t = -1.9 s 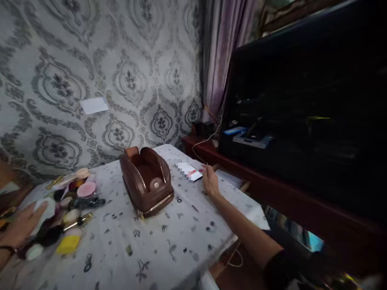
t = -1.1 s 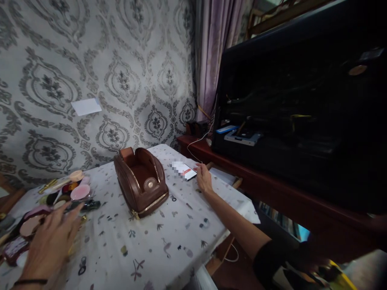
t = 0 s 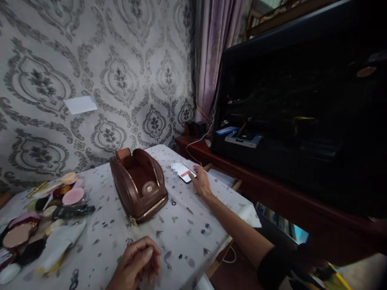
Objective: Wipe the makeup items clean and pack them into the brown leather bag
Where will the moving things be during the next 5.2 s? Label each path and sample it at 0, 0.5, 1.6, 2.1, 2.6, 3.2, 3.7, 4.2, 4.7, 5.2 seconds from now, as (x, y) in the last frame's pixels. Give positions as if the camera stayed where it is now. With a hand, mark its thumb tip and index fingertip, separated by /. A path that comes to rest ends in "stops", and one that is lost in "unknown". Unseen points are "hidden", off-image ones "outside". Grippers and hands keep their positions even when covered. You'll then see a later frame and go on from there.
white wipe: (62, 243) (62, 243) (62, 243) (62, 243) (62, 243) (62, 243) (69, 234) (23, 215) (19, 217) (64, 238)
red jar with rose-gold lid: (18, 238) (18, 238) (18, 238) (18, 238) (18, 238) (18, 238) (18, 238) (36, 245) (55, 253) (74, 262)
left hand: (153, 245)/(157, 256) (156, 248)/(162, 260) (71, 273)/(90, 289) unknown
right hand: (189, 172)/(192, 167) (184, 178)/(190, 167) outside unknown

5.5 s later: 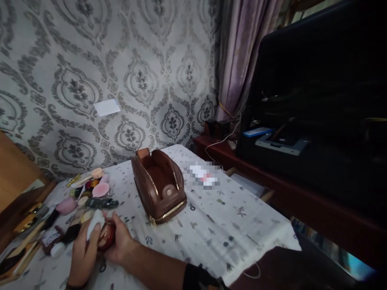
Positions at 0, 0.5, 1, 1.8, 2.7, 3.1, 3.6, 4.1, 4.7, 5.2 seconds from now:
white wipe: (96, 223) (105, 238) (97, 232) hidden (94, 222) (116, 216) (110, 214) (107, 220) (117, 217) (114, 227)
red jar with rose-gold lid: (106, 235) (110, 250) (107, 235) (107, 239) (103, 235) (122, 229) (118, 224) (124, 215) (125, 215) (122, 219)
left hand: (98, 223)/(101, 214) (106, 239)/(112, 222) (89, 232)/(96, 215) unknown
right hand: (115, 212)/(98, 218) (105, 219)/(99, 222) (106, 219)/(97, 218) (98, 223)/(95, 226) (100, 217)/(93, 224) (121, 210)/(116, 216) (121, 215)/(117, 208) (127, 203)/(117, 209) (129, 200)/(121, 207) (123, 210)/(120, 211)

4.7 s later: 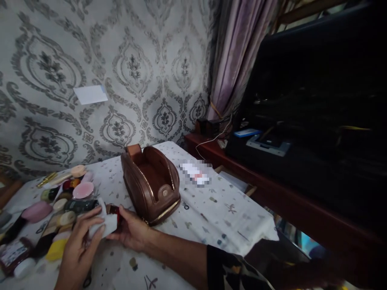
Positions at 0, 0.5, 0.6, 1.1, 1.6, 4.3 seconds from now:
white wipe: (104, 223) (101, 235) (98, 234) (88, 237) (79, 235) hidden
red jar with rose-gold lid: (113, 218) (110, 224) (110, 224) (104, 235) (95, 237) (103, 236)
left hand: (102, 228)/(102, 224) (107, 227)/(105, 211) (105, 227)/(103, 214) (93, 226)/(92, 219) (92, 236)/(90, 218) unknown
right hand: (118, 202)/(109, 211) (113, 217)/(107, 215) (114, 216)/(104, 216) (107, 232)/(102, 223) (103, 240)/(100, 222) (105, 228)/(103, 217)

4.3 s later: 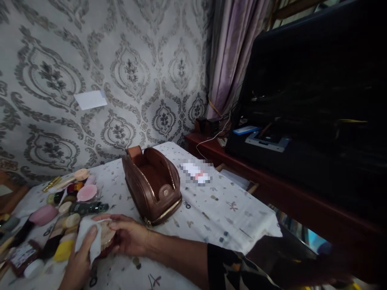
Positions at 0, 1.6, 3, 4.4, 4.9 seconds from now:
white wipe: hidden hidden (82, 224) (91, 225) (92, 224)
red jar with rose-gold lid: (107, 237) (97, 236) (101, 232) (105, 226) (112, 222)
right hand: (108, 229)/(107, 219) (101, 228)/(103, 234) (100, 234)/(112, 226) (107, 220)/(102, 238) (113, 216)/(106, 234)

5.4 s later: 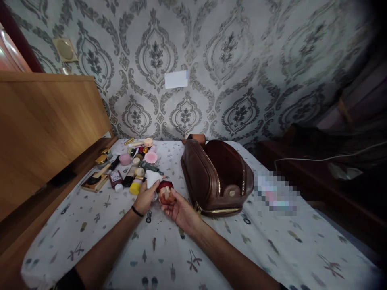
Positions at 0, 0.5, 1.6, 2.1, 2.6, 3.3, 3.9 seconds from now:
white wipe: (152, 180) (160, 186) (158, 183) (158, 183) (161, 187) (159, 183) (158, 178)
left hand: (162, 179)/(164, 176) (167, 188)/(169, 178) (162, 179)/(166, 174) (165, 185)/(168, 175) (165, 183)/(171, 175) (167, 184)/(169, 176) (165, 181)/(168, 176)
right hand: (169, 187)/(163, 195) (173, 184)/(166, 195) (177, 184)/(166, 193) (175, 183)/(164, 193) (170, 189)/(172, 189) (176, 184)/(170, 192) (176, 182)/(166, 194)

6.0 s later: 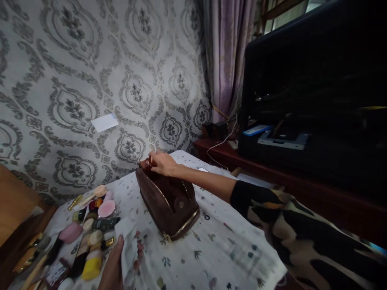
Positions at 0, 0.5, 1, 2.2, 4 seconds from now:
white wipe: (128, 246) (131, 252) (129, 242) (99, 236) (83, 243)
left hand: (125, 233)/(137, 234) (125, 233)/(139, 237) (124, 233)/(140, 237) (100, 234)/(106, 236) (109, 244)/(107, 231)

